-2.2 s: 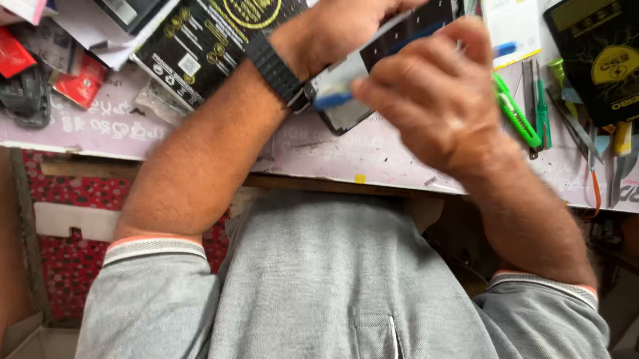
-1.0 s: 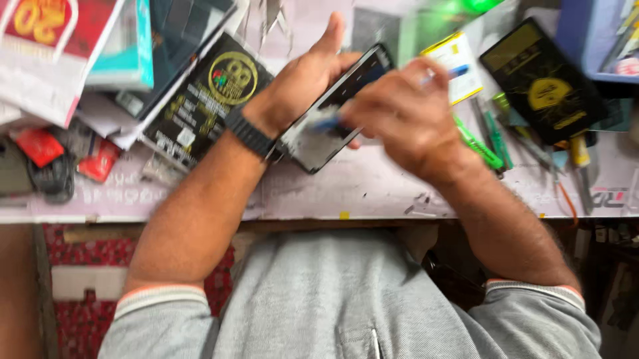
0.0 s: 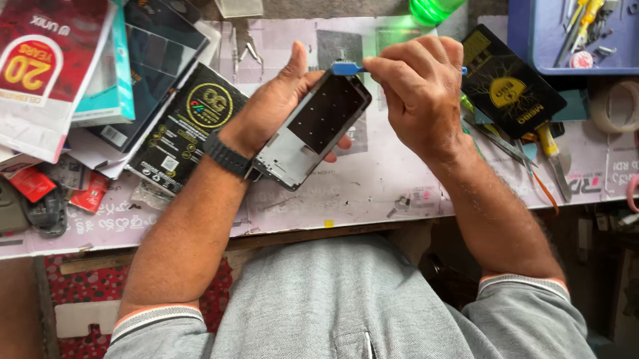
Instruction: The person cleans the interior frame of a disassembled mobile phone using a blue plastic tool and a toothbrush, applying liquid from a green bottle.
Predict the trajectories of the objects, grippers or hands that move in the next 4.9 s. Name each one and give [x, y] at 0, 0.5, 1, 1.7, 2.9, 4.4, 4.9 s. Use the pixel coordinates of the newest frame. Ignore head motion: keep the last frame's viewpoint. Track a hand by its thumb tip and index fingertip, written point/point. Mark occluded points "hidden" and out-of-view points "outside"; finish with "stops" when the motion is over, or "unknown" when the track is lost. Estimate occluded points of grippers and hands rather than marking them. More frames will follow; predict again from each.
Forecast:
disassembled phone frame: [313, 129] [312, 123] [311, 126] [304, 121] [328, 79] [329, 94] [330, 91]
blue toothbrush: [397, 69] [413, 84] [415, 72] [443, 79] [435, 26] [427, 42] [428, 43]
left hand: [291, 48]/[356, 90] [315, 65]/[347, 88] [318, 69]/[349, 97] [306, 61]/[343, 95] [313, 27]/[353, 55] [357, 123]/[361, 75] [360, 125]/[365, 70]
right hand: [379, 72]/[371, 70] [389, 85]/[386, 80] [387, 77]/[385, 75] [425, 81]/[424, 77] [412, 34]/[415, 25] [408, 44]/[411, 34] [406, 45]/[413, 36]

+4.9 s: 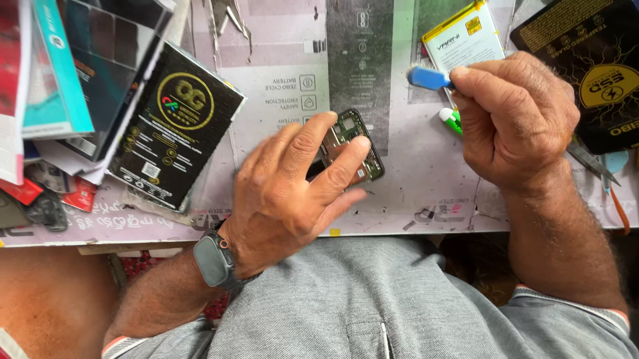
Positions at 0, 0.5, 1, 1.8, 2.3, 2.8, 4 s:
disassembled phone frame: [319, 163] [310, 172] [301, 160] [309, 182] [305, 188] stops
blue toothbrush: [481, 88] [499, 94] [486, 113] [413, 153] [416, 179] [428, 184] [418, 172]
left hand: [360, 200]/[366, 144] [277, 139]/[334, 105] [265, 102]/[333, 107] [291, 131]/[350, 123] [294, 137]/[348, 139] [301, 141]/[353, 139] [294, 139]/[350, 123]
right hand: [444, 84]/[458, 73] [459, 90]/[471, 76] [451, 104]/[461, 97] [391, 149]/[385, 139] [391, 170]/[384, 161] [402, 169]/[399, 163] [395, 163]/[392, 156]

